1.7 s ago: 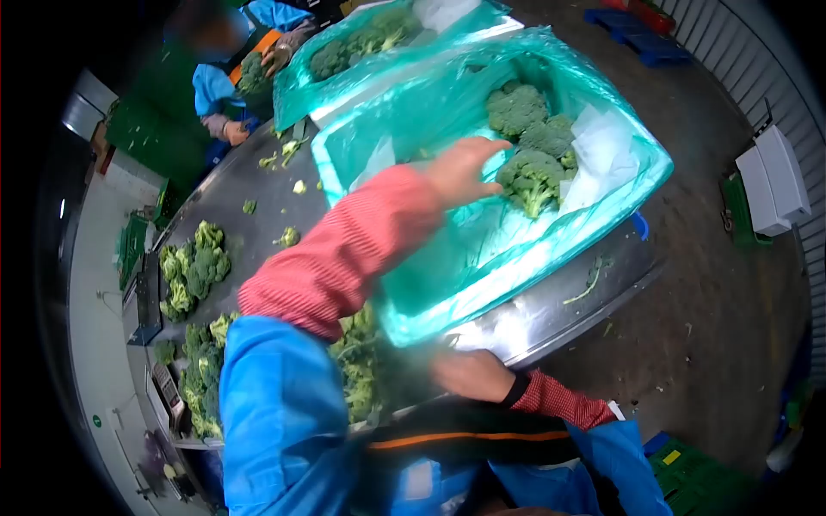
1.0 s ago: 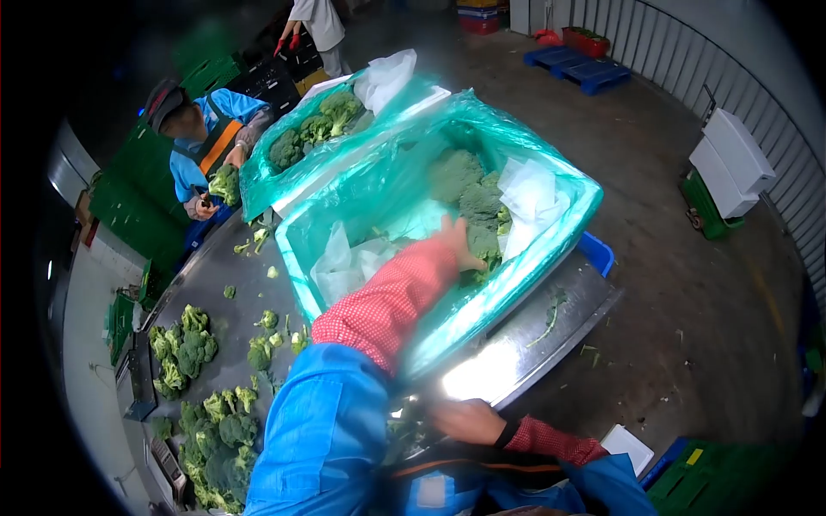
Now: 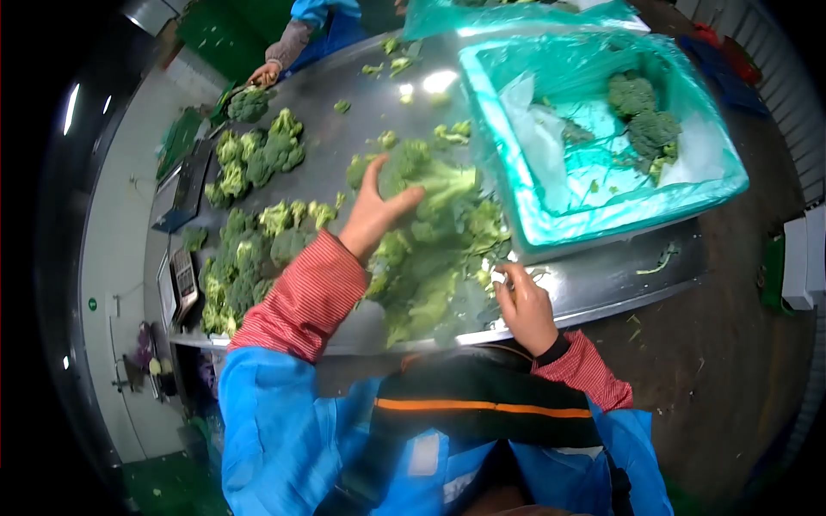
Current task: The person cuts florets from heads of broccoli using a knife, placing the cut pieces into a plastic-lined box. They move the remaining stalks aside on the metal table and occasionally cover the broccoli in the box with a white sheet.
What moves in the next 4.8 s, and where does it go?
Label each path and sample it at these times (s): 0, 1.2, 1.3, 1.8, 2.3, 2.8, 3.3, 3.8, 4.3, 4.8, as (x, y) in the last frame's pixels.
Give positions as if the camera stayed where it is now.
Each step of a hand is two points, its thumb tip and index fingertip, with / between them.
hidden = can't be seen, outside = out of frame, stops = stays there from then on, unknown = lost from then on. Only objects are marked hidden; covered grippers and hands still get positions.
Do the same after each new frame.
broccoli head: (423, 181) (378, 232) (373, 234) (357, 247) (388, 248) (369, 244) (360, 252) (342, 261) (387, 262) (358, 256)
curved knife: hidden (442, 262) (435, 258) (439, 246) (425, 241) (440, 266) (421, 281) (428, 261) (435, 240) (424, 279)
left hand: (417, 188)/(386, 158) (373, 244)/(355, 213) (372, 245)/(354, 208) (353, 266)/(323, 218) (388, 274)/(365, 231) (375, 268)/(337, 240) (366, 267)/(335, 241) (335, 271)/(312, 254) (374, 292)/(349, 253) (366, 279)/(340, 241)
right hand: (498, 284)/(503, 270) (459, 270)/(467, 269) (462, 267)/(467, 266) (453, 268)/(457, 268) (416, 278)/(425, 257) (466, 272)/(471, 273) (448, 289)/(450, 285) (469, 271)/(469, 266) (416, 274)/(422, 266) (443, 289)/(449, 285)

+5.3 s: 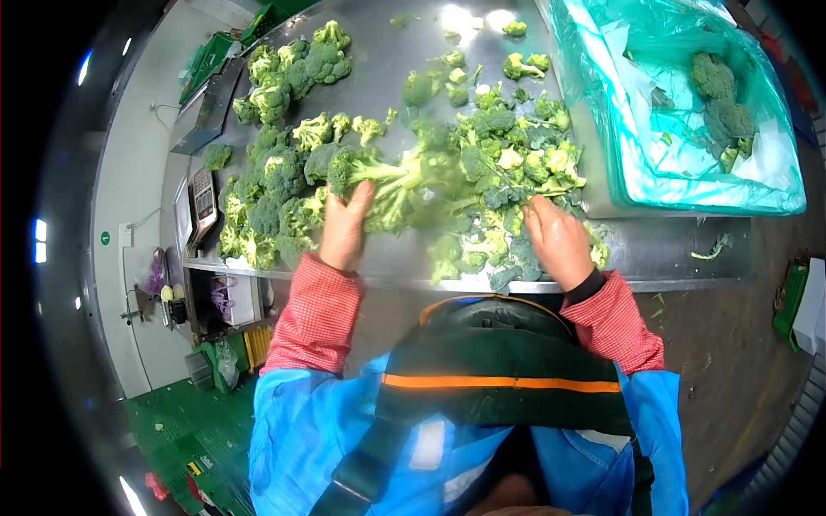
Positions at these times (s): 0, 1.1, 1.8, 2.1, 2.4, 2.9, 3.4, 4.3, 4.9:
broccoli head: (374, 183) (288, 185) hidden hidden hidden hidden hidden hidden hidden
leafy broccoli head: (729, 124) (729, 124) (729, 124) (729, 124) (730, 133) (721, 129) (723, 87) (473, 163) (450, 161)
left hand: (368, 182)/(365, 164) (264, 192)/(270, 195) (517, 33)/(507, 3) (721, 105)/(720, 83) (730, 139)/(750, 116) (727, 134)/(748, 113) (724, 88)/(721, 46) (461, 188)/(425, 127) (471, 193)/(423, 152)
right hand: (525, 211)/(533, 213) (515, 226)/(521, 227) (565, 256)/(568, 251) (625, 260)/(628, 260) (622, 263)/(628, 254) (646, 263)/(651, 254) (634, 273)/(638, 263) (528, 212)/(533, 205) (534, 193)/(542, 191)

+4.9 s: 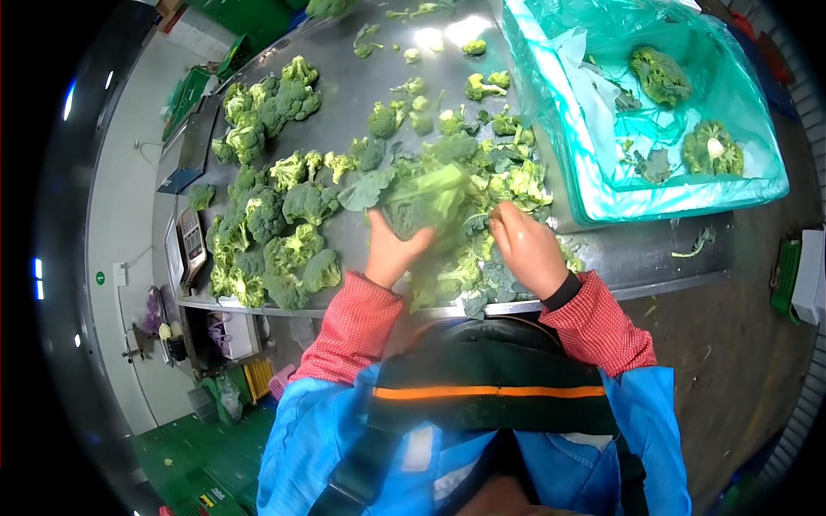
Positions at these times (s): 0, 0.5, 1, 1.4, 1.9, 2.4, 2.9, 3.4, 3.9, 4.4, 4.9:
leafy broccoli head: (413, 196) (414, 200) (410, 207) (396, 229) (414, 218) (401, 220) (388, 225) (386, 231) (436, 205) (434, 208) (397, 200)
curved knife: hidden (466, 188) (468, 198) (457, 192) (459, 197) (464, 223) (469, 223) (468, 189) (490, 195) (484, 200) (474, 237)
left hand: (433, 228)/(386, 190) (427, 221)/(386, 189) (419, 238)/(382, 205) (349, 255)/(347, 200) (413, 238)/(365, 182) (392, 234)/(377, 169) (359, 232)/(345, 177) (350, 212)/(353, 199) (395, 248)/(386, 194) (394, 211)/(391, 170) (388, 218)/(367, 183)
right hand: (495, 222)/(502, 218) (487, 208)/(488, 204) (482, 215)/(488, 213) (456, 228)/(457, 220) (469, 226)/(471, 229) (501, 224)/(506, 221) (458, 239)/(454, 201) (463, 230)/(472, 204) (486, 189)/(477, 210) (479, 198)/(468, 222) (490, 246)/(496, 244)

